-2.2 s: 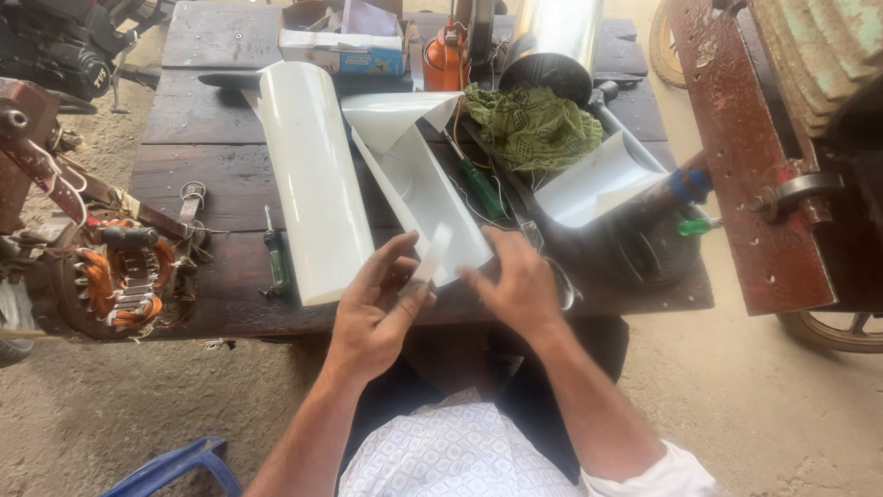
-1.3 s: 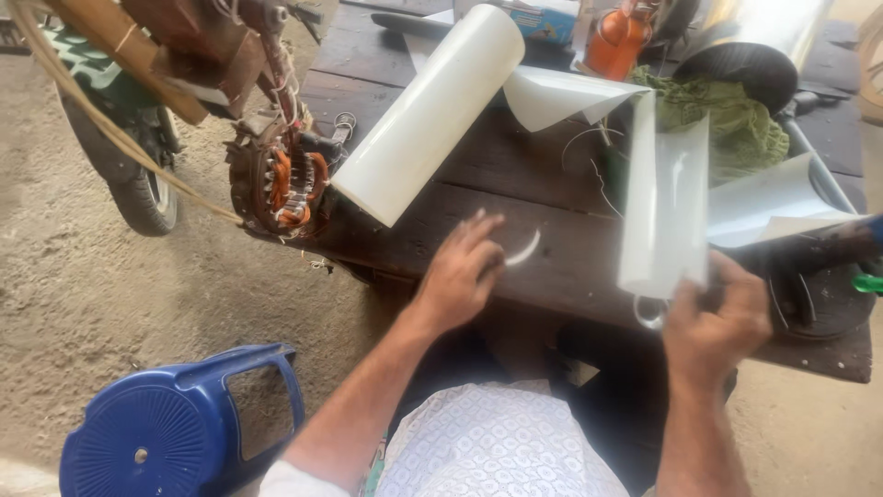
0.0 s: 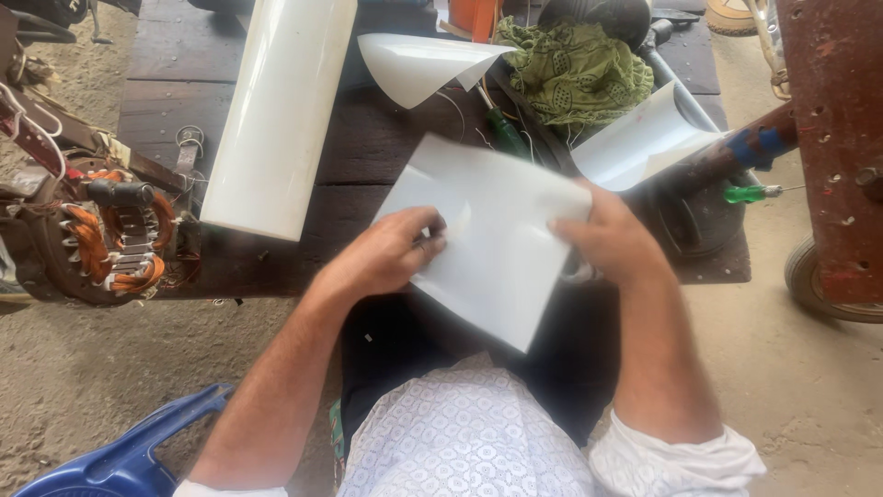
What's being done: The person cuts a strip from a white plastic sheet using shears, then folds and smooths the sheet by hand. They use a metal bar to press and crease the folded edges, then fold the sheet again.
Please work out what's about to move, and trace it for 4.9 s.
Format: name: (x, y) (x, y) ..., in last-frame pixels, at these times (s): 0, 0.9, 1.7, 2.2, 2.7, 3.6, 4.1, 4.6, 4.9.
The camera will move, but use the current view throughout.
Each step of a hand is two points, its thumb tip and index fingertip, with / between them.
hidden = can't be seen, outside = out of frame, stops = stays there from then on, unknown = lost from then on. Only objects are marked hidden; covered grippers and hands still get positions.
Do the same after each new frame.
white plastic sheet: (483, 237) (379, 246) (459, 233) (416, 207) (434, 214) (403, 228) (406, 238) (408, 235) (407, 242)
narrow white plastic strip: (429, 233) hidden hidden hidden hidden (358, 187) (375, 185) (386, 179) (395, 178)
left hand: (441, 243)/(437, 238) (384, 165)/(400, 167) (419, 280)/(416, 276) (430, 236)/(441, 227) (446, 261)/(464, 236) (377, 187)/(377, 186) (387, 193)/(385, 184) (363, 197)/(357, 146) (379, 186)/(380, 166)
right hand: (550, 219)/(544, 190) (397, 268)/(392, 241) (522, 233)/(511, 196) (430, 213)/(433, 204) (445, 204)/(441, 185) (416, 245)/(417, 204) (403, 251)/(386, 177) (396, 240)/(400, 166) (400, 230)/(401, 172)

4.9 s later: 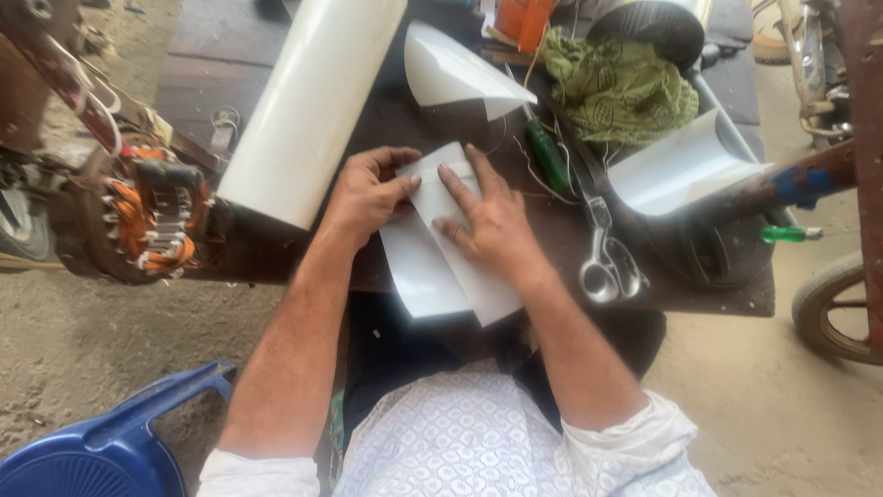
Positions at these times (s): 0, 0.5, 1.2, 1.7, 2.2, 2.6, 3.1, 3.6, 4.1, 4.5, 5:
white plastic sheet: (441, 237) (435, 227) (454, 217) (446, 217) (471, 230) (466, 230) (461, 234) (465, 231) (473, 235) (478, 218) (481, 223)
narrow white plastic strip: (435, 171) (429, 144) (452, 129) (443, 137) (457, 134) (452, 135) (448, 174) (457, 167) (470, 161) (480, 138) (468, 146)
left hand: (419, 178)/(421, 157) (404, 157)/(399, 137) (422, 146)/(417, 123) (412, 156)/(406, 133) (427, 153)/(427, 144) (425, 161)/(427, 159) (415, 177)/(423, 176) (415, 165)/(415, 154) (465, 213)/(459, 173) (474, 186)/(466, 147) (471, 196)/(458, 156)
right hand: (433, 224)/(442, 166) (435, 239)/(437, 191) (457, 229)/(481, 164) (465, 203)/(474, 172) (480, 215)/(491, 183) (473, 220)/(492, 178) (473, 223)/(491, 184) (471, 222)/(492, 187) (485, 215)/(490, 190) (493, 193)/(497, 166) (495, 197)/(490, 171)

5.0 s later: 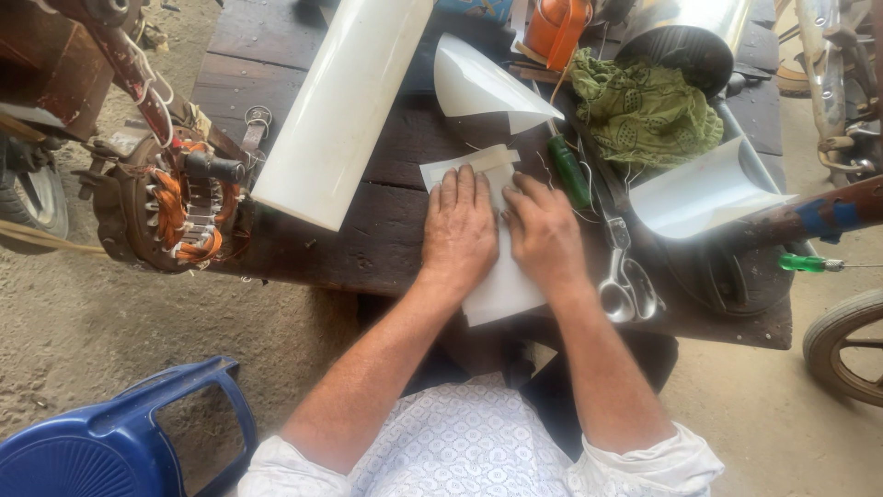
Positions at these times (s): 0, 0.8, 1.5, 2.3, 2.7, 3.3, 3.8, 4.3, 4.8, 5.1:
white plastic sheet: (494, 237) (476, 231) (455, 223) (459, 225) (457, 226) (462, 221) (459, 226) stops
narrow white plastic strip: (486, 163) (484, 160) (472, 161) (462, 148) (467, 156) (465, 162) (467, 149) (473, 147) (465, 140) (468, 140)
large white plastic roll: (345, 99) (345, 99) (345, 99) (345, 99) (345, 99) (345, 99) (374, 107) (356, 94) stops
left hand: (486, 211)/(475, 172) (476, 211)/(466, 172) (453, 199)/(457, 167) (467, 191)/(446, 153) (461, 206)/(447, 162) (462, 216)/(450, 178) (460, 201)/(450, 161) stops
right hand: (509, 213)/(507, 188) (494, 209)/(497, 188) (474, 215)/(487, 183) (474, 219)/(488, 182) (476, 220)/(489, 189) (478, 216)/(487, 191) (476, 220)/(488, 189) (474, 219)/(494, 173) (470, 217)/(494, 161) (472, 217)/(492, 164)

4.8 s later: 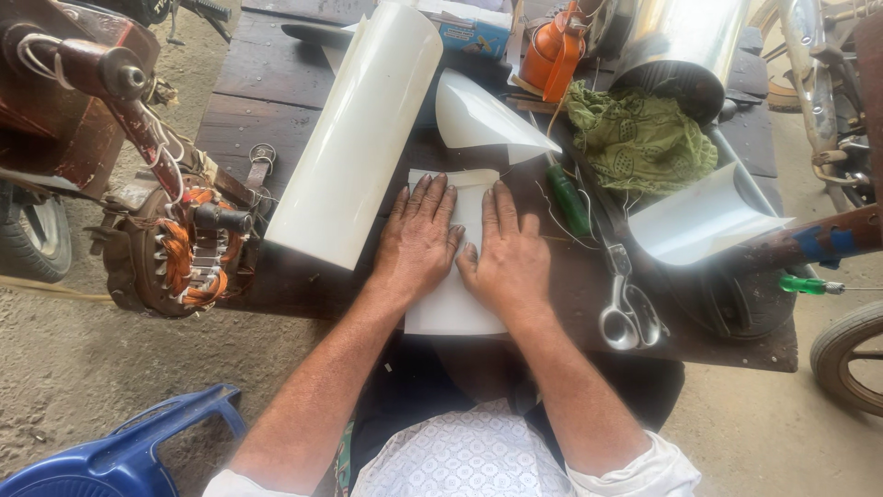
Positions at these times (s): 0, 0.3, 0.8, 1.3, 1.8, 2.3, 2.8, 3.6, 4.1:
white plastic sheet: (458, 253) (457, 255) (458, 254) (483, 260) (581, 271) (573, 263) (575, 241) (557, 275) (545, 262)
narrow white plastic strip: (465, 179) (468, 179) (460, 179) (470, 201) (466, 207) (498, 218) stops
left hand: (459, 228)/(449, 187) (459, 230)/(449, 187) (456, 227)/(446, 186) (451, 239)/(449, 201) (444, 237)/(441, 195) (562, 342)/(518, 239) (460, 232)/(457, 221) (503, 322)/(488, 253) (465, 299)/(485, 249)
right hand: (472, 249)/(493, 193) (474, 248)/(492, 196) (456, 288)/(482, 233) (539, 296)/(521, 274) (621, 285)/(627, 250) (612, 285)/(630, 244) (613, 299)/(605, 274) (552, 331)/(561, 309) (601, 468)/(575, 405)

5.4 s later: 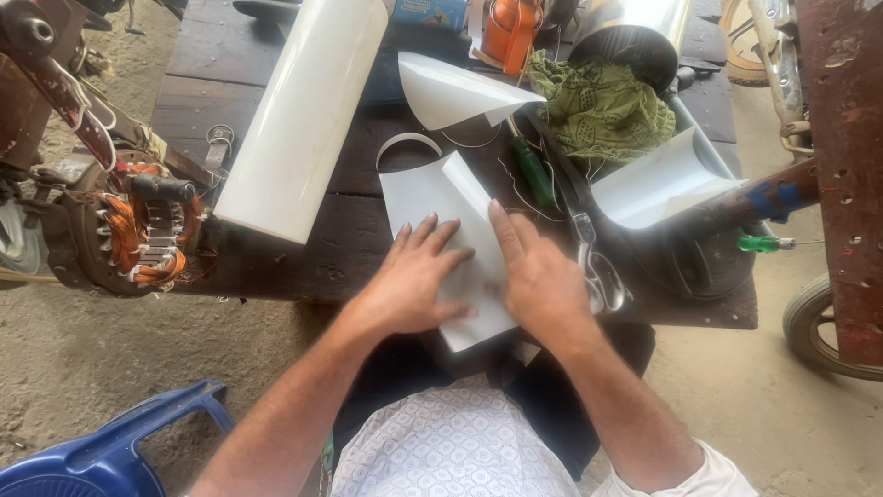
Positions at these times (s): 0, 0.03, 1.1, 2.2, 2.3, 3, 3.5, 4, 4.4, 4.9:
narrow white plastic strip: (407, 138) (407, 138) (438, 220) (408, 214) (406, 215) (430, 182) (424, 179) (421, 177) (418, 175) (409, 175)
left hand: (470, 315)/(467, 248) (467, 301)/(463, 244) (424, 221)/(429, 220) (449, 263)/(445, 217) (449, 264)/(445, 213) (469, 242)/(434, 186) (480, 239)/(433, 185) (482, 239)/(429, 184) stops
right hand: (493, 286)/(497, 199) (491, 292)/(498, 199) (480, 295)/(482, 187) (468, 248)/(475, 208) (468, 247)/(475, 208) (488, 238)/(485, 206) (486, 238)/(488, 178) (483, 235)/(483, 170) (460, 204)/(451, 148) (460, 196)/(448, 157)

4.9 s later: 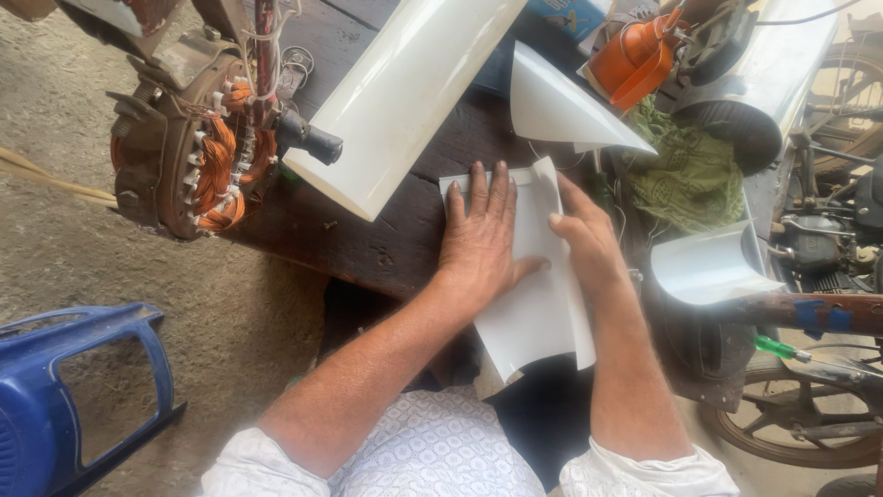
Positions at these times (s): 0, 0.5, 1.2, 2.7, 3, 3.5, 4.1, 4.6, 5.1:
white plastic sheet: (524, 269) (524, 269) (520, 268) (517, 272) (519, 272) (516, 276) (510, 274) (508, 264) (499, 263)
narrow white plastic strip: (505, 177) (509, 176) (511, 175) hidden hidden (496, 141) (490, 164) (476, 116) (497, 131)
left hand: (545, 263)/(508, 182) (546, 262)/(508, 182) (546, 260)/(508, 180) (529, 254)/(510, 183) (524, 251)/(510, 183) (522, 220)/(478, 135) (498, 232)/(508, 192) (472, 192)/(471, 137) (478, 196)/(503, 186)
right hand: (556, 226)/(548, 172) (557, 224)/(554, 167) (545, 221)/(547, 168) (528, 231)/(541, 175) (528, 223)/(541, 173) (534, 204)/(533, 186) (533, 213)/(536, 183) (522, 210)/(533, 176) (519, 203)/(536, 172)

